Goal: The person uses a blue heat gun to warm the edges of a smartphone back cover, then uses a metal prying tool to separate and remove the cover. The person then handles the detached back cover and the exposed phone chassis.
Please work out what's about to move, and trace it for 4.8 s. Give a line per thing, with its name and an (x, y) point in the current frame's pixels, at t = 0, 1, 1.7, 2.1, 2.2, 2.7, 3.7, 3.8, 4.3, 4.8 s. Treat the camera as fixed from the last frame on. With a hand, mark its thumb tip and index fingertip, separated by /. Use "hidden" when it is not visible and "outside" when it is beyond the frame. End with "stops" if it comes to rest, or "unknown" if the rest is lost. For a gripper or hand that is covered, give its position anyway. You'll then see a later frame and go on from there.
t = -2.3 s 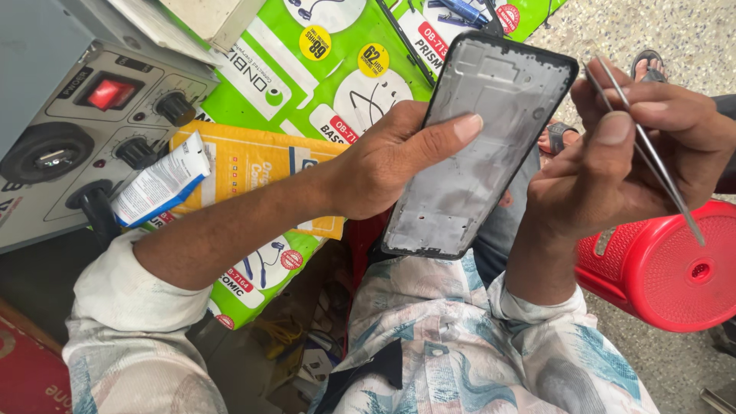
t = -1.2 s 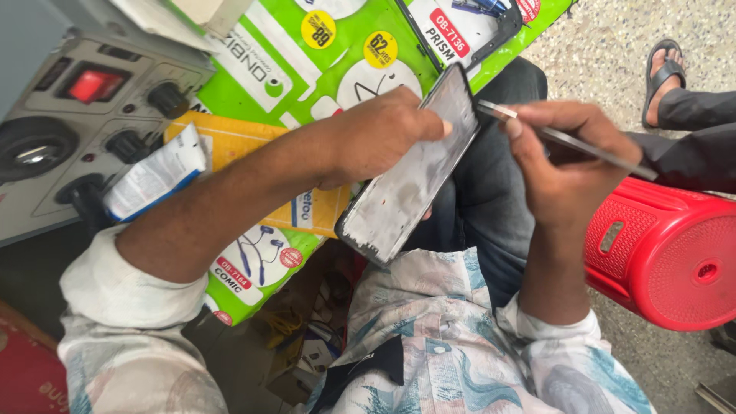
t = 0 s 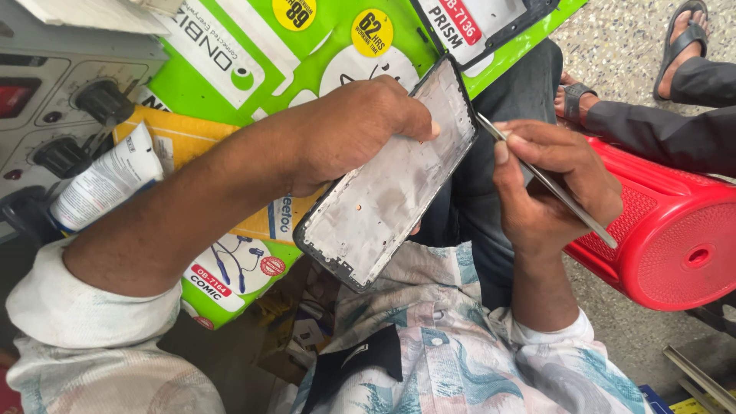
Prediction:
metal tweezers: (547, 181) (539, 163) (535, 141) (528, 124) (527, 125) (547, 176) (530, 126) (530, 128) (537, 121) (548, 148)
left hand: (430, 126)/(436, 152) (430, 124)/(424, 148) (425, 126)/(427, 157) (426, 126)/(421, 159) (426, 127)/(422, 161) (436, 132)/(425, 144) (426, 126)/(420, 153) (426, 127)/(421, 156) (426, 128)/(425, 163) (428, 135)/(425, 166)
right hand: (498, 137)/(521, 142) (491, 120)/(512, 124) (482, 96)/(500, 98) (472, 81)/(492, 80) (471, 83)/(490, 82) (494, 132)/(509, 133) (469, 80)/(488, 81) (466, 83)/(486, 82) (473, 78)/(493, 80) (489, 107)/(506, 104)

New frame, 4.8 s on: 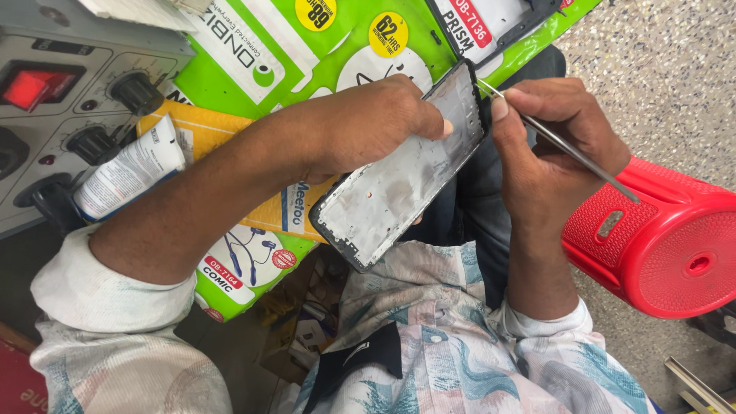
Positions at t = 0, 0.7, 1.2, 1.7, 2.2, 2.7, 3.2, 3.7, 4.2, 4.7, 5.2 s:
opened phone chassis: (400, 169) (503, 239) (518, 300) (477, 277) (439, 222) (457, 83) (466, 138) (384, 130) (345, 132) (343, 123) (347, 119)
metal tweezers: (558, 140) (659, 248) (683, 312) (653, 264) outside outside outside (567, 172) (495, 157) (488, 135) (485, 132)
left hand: (444, 127)/(440, 159) (507, 229)/(529, 237) (510, 303)/(460, 312) (510, 275)/(469, 272) (480, 188)/(430, 206) (472, 99)/(501, 83) (457, 129)/outside (381, 90)/outside (328, 101)/outside (323, 97)/outside (332, 85)/outside
right hand: (502, 102)/(519, 99) (611, 217)/(648, 202) (614, 263)/(669, 269) (583, 213)/(619, 204) (666, 9)/(680, 73) outside outside (457, 103)/(547, 97) (404, 101)/(462, 94) (402, 85)/(442, 82) (398, 81)/(443, 78)

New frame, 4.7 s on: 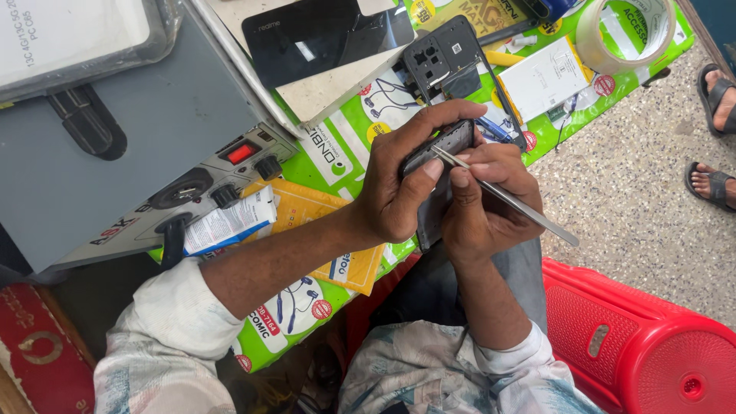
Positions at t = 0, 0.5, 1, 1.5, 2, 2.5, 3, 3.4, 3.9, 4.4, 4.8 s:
opened phone chassis: (437, 179) (452, 168) hidden (499, 178) hidden (551, 278) (498, 293) (505, 297) (490, 267) (432, 245) (494, 228)
metal tweezers: (505, 195) (504, 192) (541, 199) (540, 207) (575, 202) (616, 274) (577, 325) (605, 336) hidden hidden hidden
left hand: (434, 165)/(469, 114) (438, 161)/(465, 108) (457, 172)/(469, 125) (455, 178)/(465, 116) (453, 177)/(471, 109) (475, 267)/(516, 234) (479, 303)/(512, 293) (500, 303)/(519, 295) (512, 306)/(537, 313) (489, 254)/(502, 245) (486, 249)/(488, 249)
right hand: (460, 169)/(480, 170) (458, 167)/(481, 167) (490, 160)/(510, 162) (495, 160)/(513, 167) (563, 165)/(566, 149) (534, 265)/(561, 253) (509, 311)/(540, 323) (544, 271)/(589, 291) unknown

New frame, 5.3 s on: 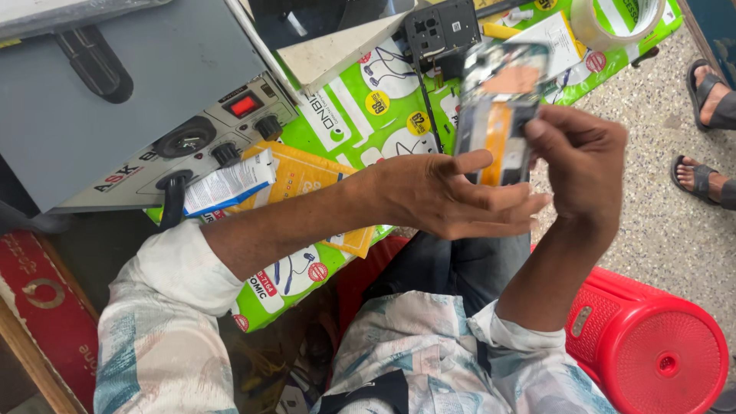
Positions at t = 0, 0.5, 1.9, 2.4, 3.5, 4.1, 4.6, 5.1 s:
opened phone chassis: (498, 127) (428, 177) (346, 119) stops
black plastic phone midframe: (446, 58) (446, 58) (483, 47) (410, 98) (444, 237) (438, 289) stops
blue pry tool: (476, 90) (476, 90) hidden (498, 73) (462, 52) stops
white and yellow phone battery: (557, 44) (557, 44) (557, 44) (557, 44) hidden hidden outside outside
left hand: (488, 202)/(519, 210) (490, 298)/(488, 302) (462, 39)/(456, 15) outside (499, 203)/(473, 201) (494, 280)/(465, 268) (493, 275)/(466, 265) (494, 272)/(466, 262)
right hand: (537, 125)/(534, 111) (451, 143)/(446, 135) (548, 140)/(552, 142) (510, 85)/(529, 70) unknown

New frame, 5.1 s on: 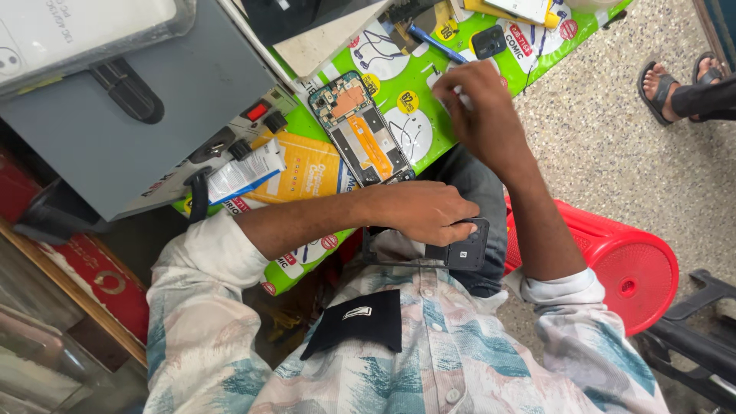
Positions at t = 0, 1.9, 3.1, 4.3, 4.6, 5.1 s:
black plastic phone midframe: (430, 244) (427, 231) (413, 228) (406, 234) stops
blue pry tool: (440, 47) (440, 47) (445, 35) (457, 42) (502, 60) (396, 70)
left hand: (472, 232)/(452, 225) (465, 220)/(454, 211) (450, 224)/(435, 214) (443, 227)/(427, 220) stops

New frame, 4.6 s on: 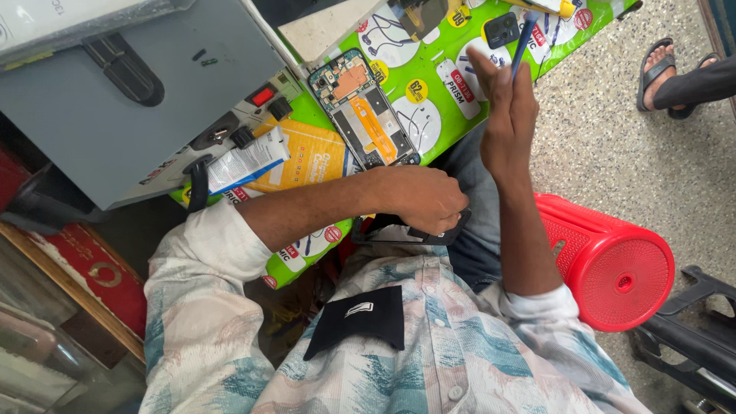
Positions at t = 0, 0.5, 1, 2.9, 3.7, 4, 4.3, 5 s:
black plastic phone midframe: (414, 227) (416, 232) (409, 226) (461, 214) (463, 151) (459, 150) (443, 111) (422, 96)
glossy black phone back cover: (297, 8) (297, 8) (297, 8) hidden (462, 169) (477, 178) (521, 138) (461, 104)
blue pry tool: (522, 46) (410, 55) (430, 110) hidden hidden hidden hidden hidden
left hand: (450, 220)/(433, 214) (450, 223)/(437, 216) (444, 221)/(427, 218) (502, 179)/(493, 170) (456, 92)/(492, 112) (454, 90)/(492, 110) (428, 60)/(474, 68) (389, 43)/(432, 46)
right hand: (507, 69)/(486, 48) (409, 77)/(417, 32) (434, 126)/(421, 91) unknown

